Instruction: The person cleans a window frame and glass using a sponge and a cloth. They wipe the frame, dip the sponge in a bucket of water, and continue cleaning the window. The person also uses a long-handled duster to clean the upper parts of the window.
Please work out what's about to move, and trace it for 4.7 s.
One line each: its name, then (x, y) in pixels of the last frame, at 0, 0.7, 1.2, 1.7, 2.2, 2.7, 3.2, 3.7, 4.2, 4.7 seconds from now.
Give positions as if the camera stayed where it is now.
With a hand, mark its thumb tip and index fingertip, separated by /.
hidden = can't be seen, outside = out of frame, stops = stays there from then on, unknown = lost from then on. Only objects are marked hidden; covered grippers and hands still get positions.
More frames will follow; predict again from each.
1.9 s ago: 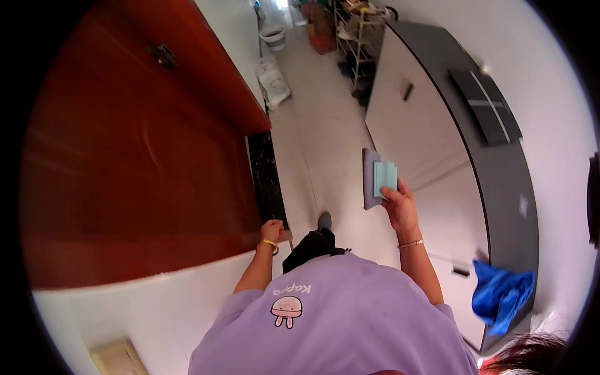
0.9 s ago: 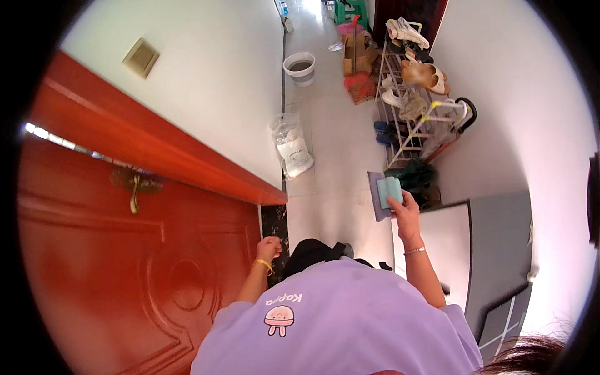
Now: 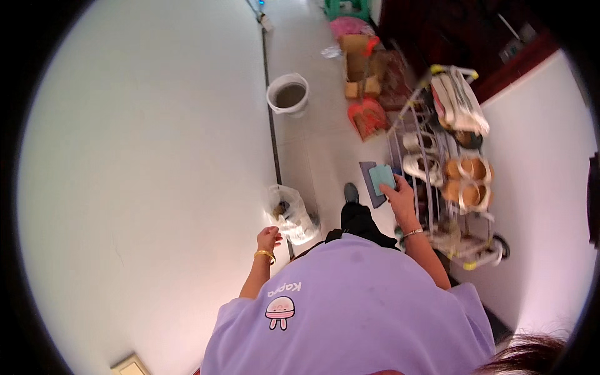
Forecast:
teal-handled purple sponge brush: (378, 182) (322, 91) (299, 91) (299, 97) (296, 100) (288, 98) (289, 112) (284, 101) (282, 106) (306, 97)
white and grey plastic bucket: (289, 95) (289, 95) (289, 95) (289, 95) (289, 95) (289, 95) (298, 112) (293, 100) (300, 90) (329, 94)
left hand: (277, 227)/(277, 228) (266, 156)/(267, 160) (265, 152)/(267, 156) (275, 160)/(277, 164) (276, 149)/(278, 153) (286, 101)/(292, 108) (288, 107)/(287, 114) (286, 99)/(283, 102) (284, 105)/(282, 107) (310, 91)/(311, 99)
right hand: (382, 186)/(388, 178) (321, 89)/(329, 85) (298, 91)/(304, 86) (302, 99)/(301, 96) (302, 99)/(302, 99) (296, 101)/(292, 94) (320, 98)/(318, 107) (297, 81)/(302, 82) (288, 82)/(293, 90) (310, 88)/(317, 93)

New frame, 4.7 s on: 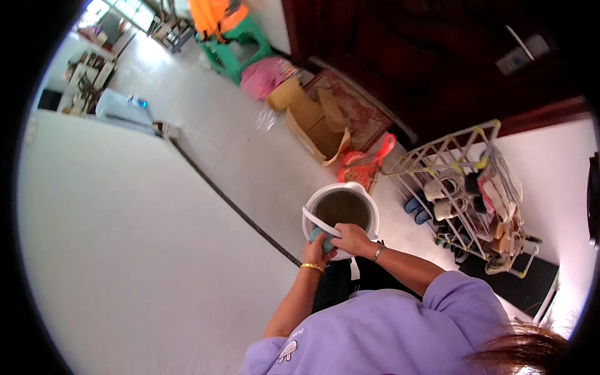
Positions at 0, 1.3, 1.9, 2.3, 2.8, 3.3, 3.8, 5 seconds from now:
teal-handled purple sponge brush: (322, 238) (442, 266) (457, 302) (459, 335) (457, 351) (464, 359) (475, 365) (471, 374)
white and grey plastic bucket: (340, 216) (441, 265) (450, 303) (452, 332) (451, 349) (460, 356) (473, 362) (470, 373)
beige cleaning cloth: (500, 262) (500, 262) (492, 260) (504, 270) hidden hidden hidden (507, 329)
left hand: (323, 232)/(325, 233) (454, 259)/(447, 257) (493, 257)/(502, 252) (508, 266)/(511, 264) (485, 254)/(487, 256) (499, 281)/(500, 278) (509, 295)/(510, 292) (507, 332)/(507, 329)
right hand: (332, 242)/(339, 237) (438, 274)/(443, 269) (457, 306)/(456, 305) (461, 337)/(456, 338) (459, 354)/(454, 354) (465, 362)/(460, 362) (475, 368)/(472, 368) outside

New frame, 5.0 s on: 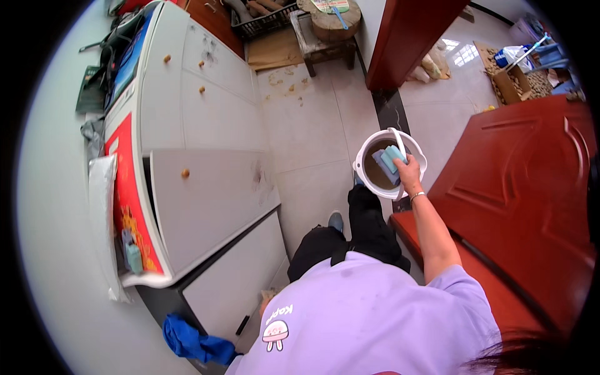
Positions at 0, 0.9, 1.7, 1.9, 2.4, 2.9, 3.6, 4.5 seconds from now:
teal-handled purple sponge brush: (391, 161) (392, 120) (386, 132) (386, 132) (312, 74) (266, 51) (241, 44) (240, 45)
white and grey plastic bucket: (389, 164) (381, 120) (382, 127) stops
beige cleaning cloth: (269, 293) (263, 234) (261, 239) (262, 240) (264, 237) (267, 231) stops
left hand: (272, 302)/(268, 296) (256, 247)/(252, 242) (254, 251)/(251, 247) (254, 251)/(252, 247) (259, 250)/(255, 246) (265, 243)/(260, 239) (267, 243)/(263, 239) (267, 238)/(262, 235)
right hand: (395, 159)/(400, 155) (392, 123)/(404, 114) (386, 135)/(391, 132) (385, 134)/(392, 132) (314, 77)/(316, 68) (267, 51)/(270, 44) (244, 45)/(244, 38) (245, 46)/(242, 40)

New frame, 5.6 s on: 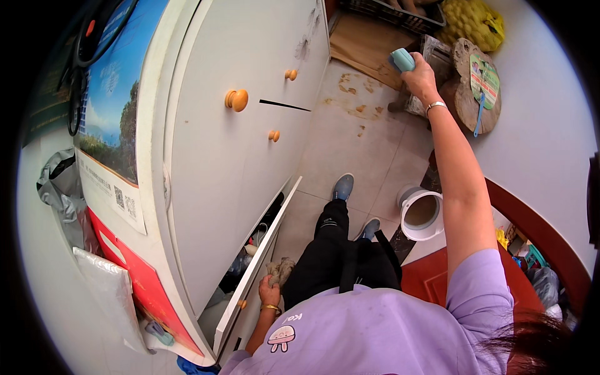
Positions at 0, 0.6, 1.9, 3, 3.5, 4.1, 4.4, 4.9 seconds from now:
teal-handled purple sponge brush: (401, 61) (401, 75) (406, 113) (376, 103) (359, 89) (357, 95) (380, 138) (428, 234)
beige cleaning cloth: (279, 272) (279, 270) (274, 268) (272, 266) (272, 267) (272, 269) (272, 264) (263, 262)
right hand: (406, 71)/(408, 56) (409, 83)/(407, 69) (415, 123)/(413, 110) (386, 114)/(383, 99) (371, 99)/(367, 84) (368, 104)/(366, 90) (378, 148)/(389, 136) (428, 234)/(432, 233)

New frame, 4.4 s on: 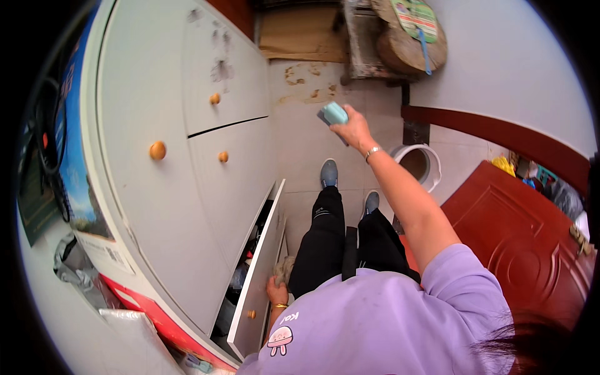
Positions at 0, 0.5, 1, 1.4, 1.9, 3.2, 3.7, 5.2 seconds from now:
teal-handled purple sponge brush: (333, 115) (424, 189) (436, 204) (447, 215) (473, 236) (559, 164) (567, 147) hidden
beige cleaning cloth: (284, 269) (275, 270) (292, 253) (370, 204) (442, 201) (560, 150) (566, 107) hidden
left hand: (281, 284)/(276, 276) (271, 282)/(267, 274) (284, 264)/(280, 254) (356, 221)/(358, 207) (437, 202)/(441, 190) (563, 139)/(561, 136) (568, 94)/(567, 90) unknown
right hand: (334, 125)/(341, 110) (424, 189)/(428, 186) (439, 205)/(438, 202) (450, 219)/(448, 212) (475, 240)/(473, 232) (562, 166)/(558, 165) (569, 148)/(567, 147) unknown

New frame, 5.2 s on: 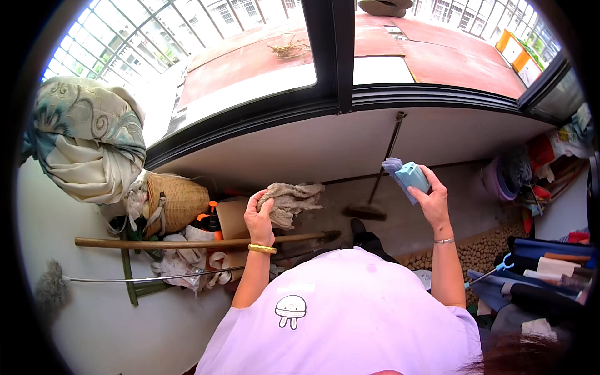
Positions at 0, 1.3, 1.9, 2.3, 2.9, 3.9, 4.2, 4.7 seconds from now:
teal-handled purple sponge brush: (407, 177) (306, 108) (259, 123) (214, 125) (208, 136) hidden hidden hidden
beige cleaning cloth: (292, 201) (307, 195) (265, 238) (256, 255) (256, 254) (292, 288) (292, 291) (293, 286)
left hand: (269, 200)/(265, 192) (290, 188)/(285, 183) (260, 246)/(252, 241) (250, 267)/(243, 263) (249, 269)/(242, 266) (293, 310)/(287, 313) (296, 310)/(291, 313) (299, 311)/(294, 315)
right hand: (413, 187)/(419, 167) (327, 110)/(307, 96) (274, 120)/(256, 107) (228, 123)/(213, 115) (219, 136)/(204, 128) (128, 172)/(128, 171) (128, 191)/(128, 188) (133, 179)/(134, 179)

